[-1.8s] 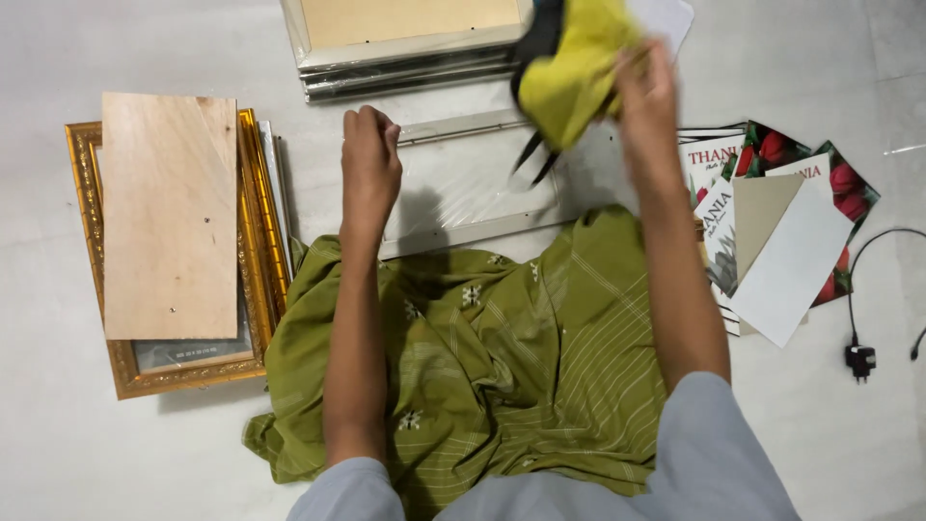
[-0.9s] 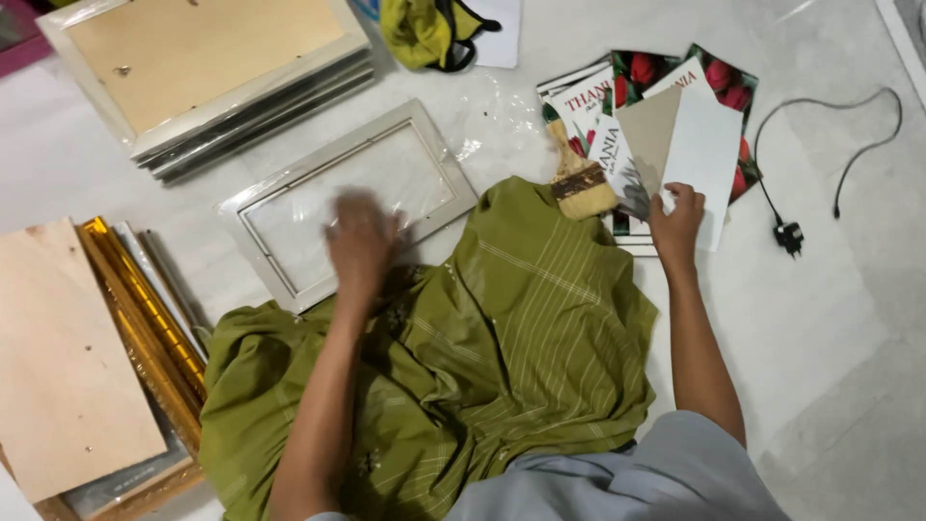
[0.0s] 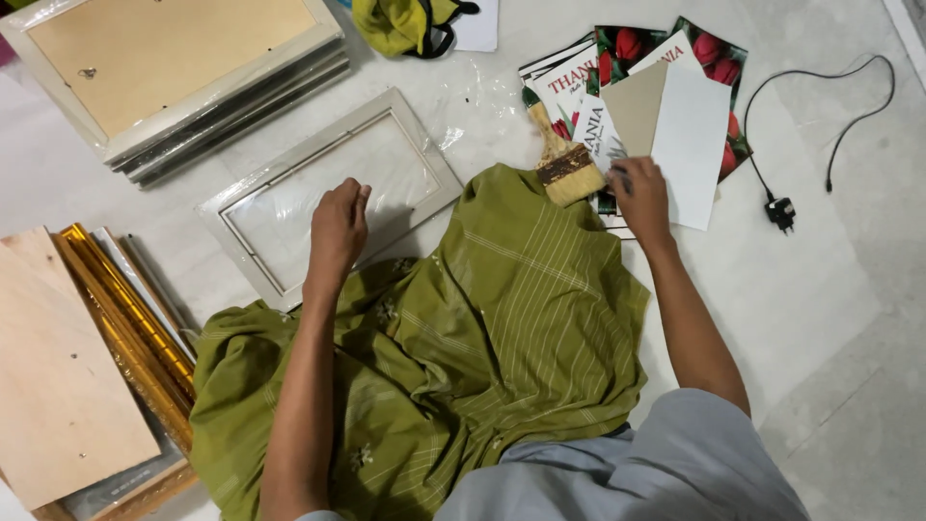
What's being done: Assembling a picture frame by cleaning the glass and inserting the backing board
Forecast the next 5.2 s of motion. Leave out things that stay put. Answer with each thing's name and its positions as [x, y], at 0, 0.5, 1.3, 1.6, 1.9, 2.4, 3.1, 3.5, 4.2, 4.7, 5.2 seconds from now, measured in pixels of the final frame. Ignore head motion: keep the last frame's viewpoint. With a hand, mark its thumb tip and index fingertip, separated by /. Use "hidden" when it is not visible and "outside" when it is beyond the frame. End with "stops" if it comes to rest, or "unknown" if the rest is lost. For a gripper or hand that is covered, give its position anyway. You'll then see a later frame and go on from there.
beige-backed paper insert: [573, 95] [572, 104] outside [529, 152] [459, 377] [253, 298] [443, 161] [338, 214] [302, 239] stops
clear plastic film: [470, 113] [470, 113] [470, 113] [470, 113] [470, 113] [470, 113] [470, 113] [470, 113] [470, 113] [472, 110] [491, 124]
left hand: [369, 187]/[360, 208] [342, 192]/[348, 217] [430, 210]/[401, 189] [319, 151]/[439, 155] [296, 306]/[360, 253] [260, 325]/[222, 297] [311, 268]/[294, 274] [332, 261]/[290, 238] [348, 258]/[314, 236] [339, 249]/[311, 241] [348, 241]/[321, 230]
right hand: [609, 176]/[613, 166] [566, 115]/[558, 75] outside [692, 131]/[676, 161] [578, 209]/[554, 230] [488, 254]/[421, 262] [542, 139]/[533, 107] [438, 182]/[433, 158] [377, 229]/[370, 197] [479, 135]/[529, 115] [509, 66]/[523, 65]

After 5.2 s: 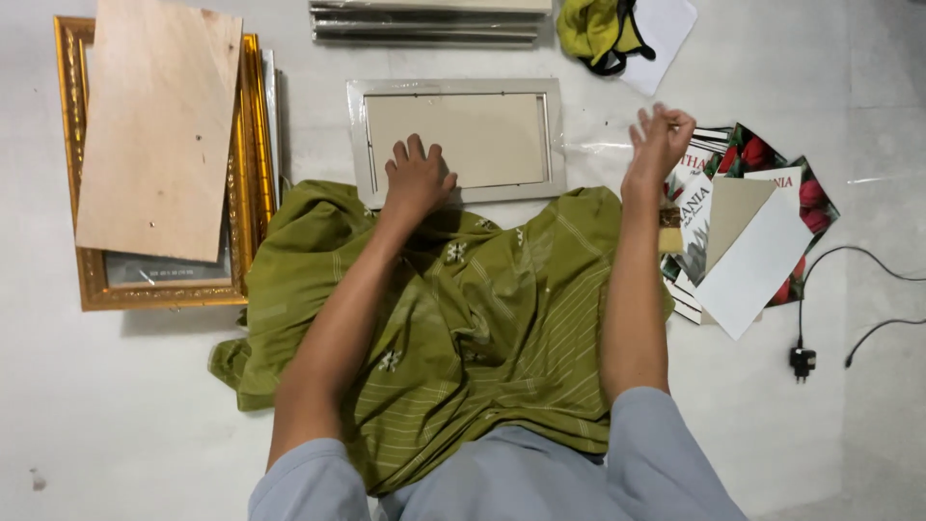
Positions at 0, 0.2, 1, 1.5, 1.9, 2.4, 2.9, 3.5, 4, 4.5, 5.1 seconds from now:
plywood backing board: [159, 132] [159, 132] [159, 132] [159, 132] [159, 132] [159, 132] [159, 132] [155, 129] [509, 7] [528, 124] [589, 141]
clear plastic film: [629, 142] [659, 91] [448, 147] [455, 144] [446, 142] [445, 140] [433, 143] [404, 131] stops
left hand: [453, 177]/[434, 157] [458, 164]/[438, 138] [405, 105]/[409, 105] [388, 111]/[396, 115] [368, 115]/[365, 116] [437, 163]/[430, 129] [420, 156]/[398, 114] [202, 56]/[184, 48] [226, 54]/[233, 44] [405, 115]/[406, 95] [401, 183]/[397, 135]
right hand: [660, 108]/[670, 114] [658, 87]/[679, 85] [438, 219]/[424, 222] [558, 182]/[556, 160] [481, 172]/[491, 143] [457, 145]/[464, 109] [448, 130]/[451, 101] [220, 26]/[247, 41] [641, 2]/outside [707, 98]/[642, 74] [659, 137]/[672, 122]

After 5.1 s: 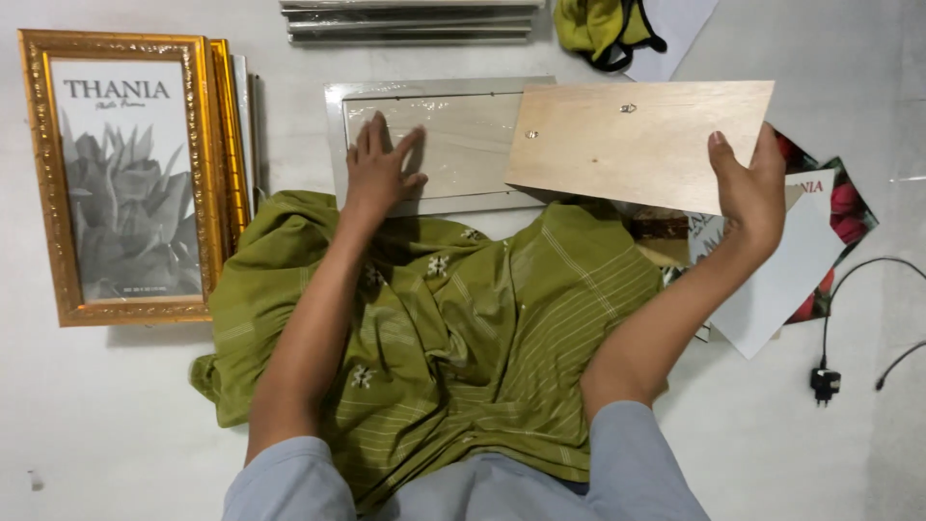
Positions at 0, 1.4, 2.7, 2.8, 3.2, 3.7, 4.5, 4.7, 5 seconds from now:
plywood backing board: [637, 145] [590, 145] [517, 137] [513, 136] [495, 139] [476, 141] [455, 147] stops
left hand: [426, 176]/[422, 124] [406, 156]/[327, 123] [426, 144]/[341, 103] [432, 146]/[348, 102] [430, 152]/[352, 105] [404, 162]/[348, 112] [406, 166]/[339, 119] stops
right hand: [717, 140]/[734, 122] [663, 138]/[680, 129] [588, 129]/[614, 118] [583, 129]/[610, 118] [560, 130]/[594, 131] [551, 135]/[569, 131] [548, 156]/[548, 134] [560, 145]/[551, 133] [560, 149]/[550, 135]

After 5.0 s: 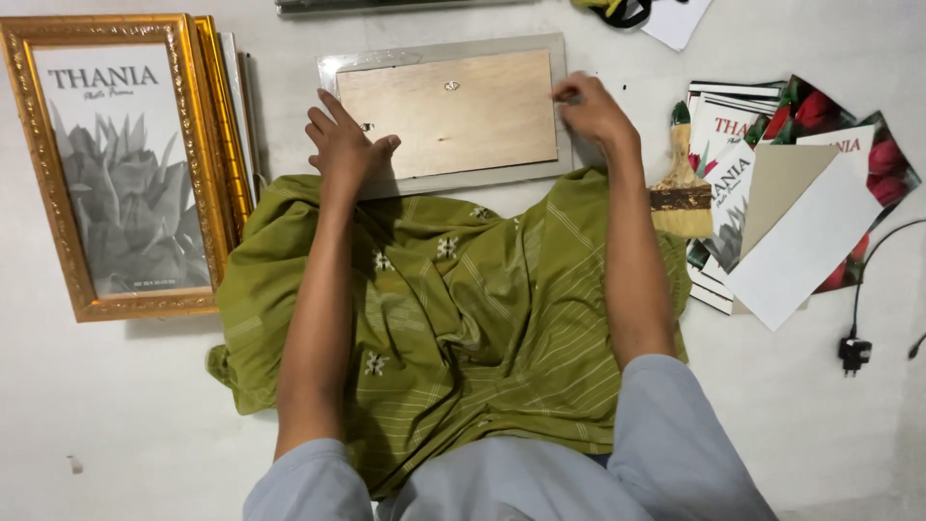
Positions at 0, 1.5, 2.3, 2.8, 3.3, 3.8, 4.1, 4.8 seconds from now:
plywood backing board: [449, 114] [456, 87] [459, 90] [458, 95] [453, 95] [453, 91] stops
left hand: [395, 138]/[323, 93] [394, 110]/[314, 56] [395, 111]/[317, 58] [403, 113]/[324, 63] [424, 149]/[365, 63] [418, 158]/[375, 71] [415, 150]/[380, 73] [413, 159]/[373, 69]
right hand: [562, 112]/[552, 97] [558, 79]/[577, 56] [567, 89]/[583, 63] [543, 107]/[550, 100] [527, 169]/[544, 115] [540, 146]/[565, 102] [530, 136]/[555, 116] [536, 138]/[558, 109]

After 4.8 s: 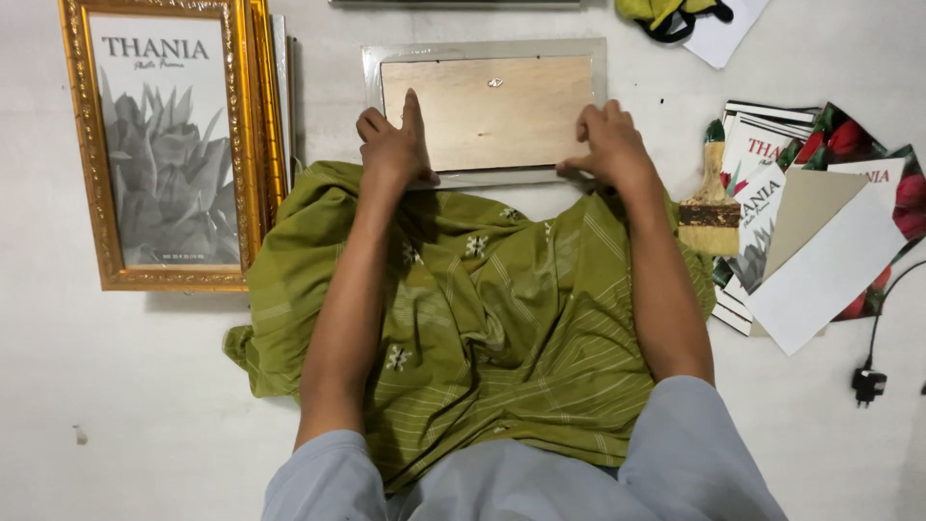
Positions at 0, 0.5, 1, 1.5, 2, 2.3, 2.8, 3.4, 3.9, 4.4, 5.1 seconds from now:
silver picture frame: [486, 114] [486, 114] [486, 114] [486, 114] [486, 114] [486, 114] [486, 114] [486, 114] [486, 114] [486, 112] [504, 122]
plywood backing board: [488, 114] [491, 116] [542, 95] [747, 109] [674, 107] [660, 108] [622, 109] [506, 111] [489, 115] stops
left hand: [437, 178]/[407, 90] [441, 178]/[402, 93] [432, 172]/[405, 85] [412, 146]/[399, 81] [406, 116]/[389, 71] [418, 115]/[389, 68] [431, 134]/[393, 65] [431, 132]/[420, 77] [407, 127]/[405, 79] [449, 153]/[402, 85] [498, 157]/[507, 129]
right hand: [559, 165]/[583, 139] [579, 125]/[595, 146] [652, 97]/[673, 74] [873, 122]/[874, 111] [782, 114]/[787, 108] [763, 117]/[764, 112] [715, 119]/[713, 116] [599, 119]/[618, 121] [576, 120]/[607, 119] [552, 151]/[565, 148] [573, 203]/[563, 173]

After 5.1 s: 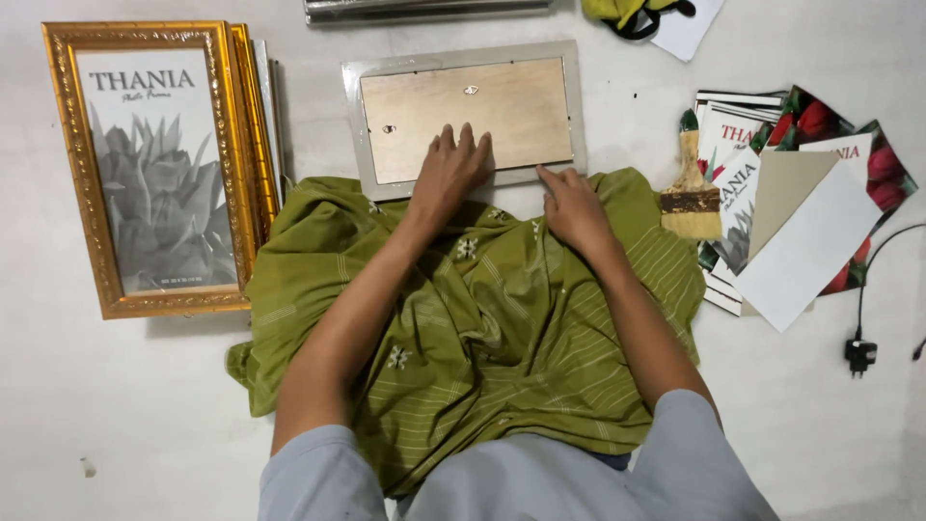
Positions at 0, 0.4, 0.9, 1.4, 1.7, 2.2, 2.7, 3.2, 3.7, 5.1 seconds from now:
silver picture frame: [464, 119] [464, 119] [464, 119] [464, 119] [464, 119] [464, 119] [464, 119] [464, 119] [464, 119] [489, 100]
plywood backing board: [466, 119] [470, 120] [469, 120] [470, 119] [469, 122] [471, 113] [478, 110] [478, 110] [478, 110] [485, 92]
left hand: [478, 161]/[484, 134] [469, 154]/[487, 132] [471, 152]/[486, 132] [472, 151]/[488, 132] [471, 154]/[484, 133] [490, 157]/[490, 131] [481, 146]/[481, 117] [468, 140]/[468, 98] [469, 136]/[468, 92] [398, 117]/[376, 101]
right hand: [551, 199]/[540, 172] [548, 202]/[541, 171] [545, 201]/[538, 168] [550, 195]/[539, 165] [550, 201]/[534, 175] [553, 172]/[536, 151] [520, 123]/[534, 77] [579, 128]/[581, 113] [571, 124]/[581, 94] [560, 120]/[580, 92]

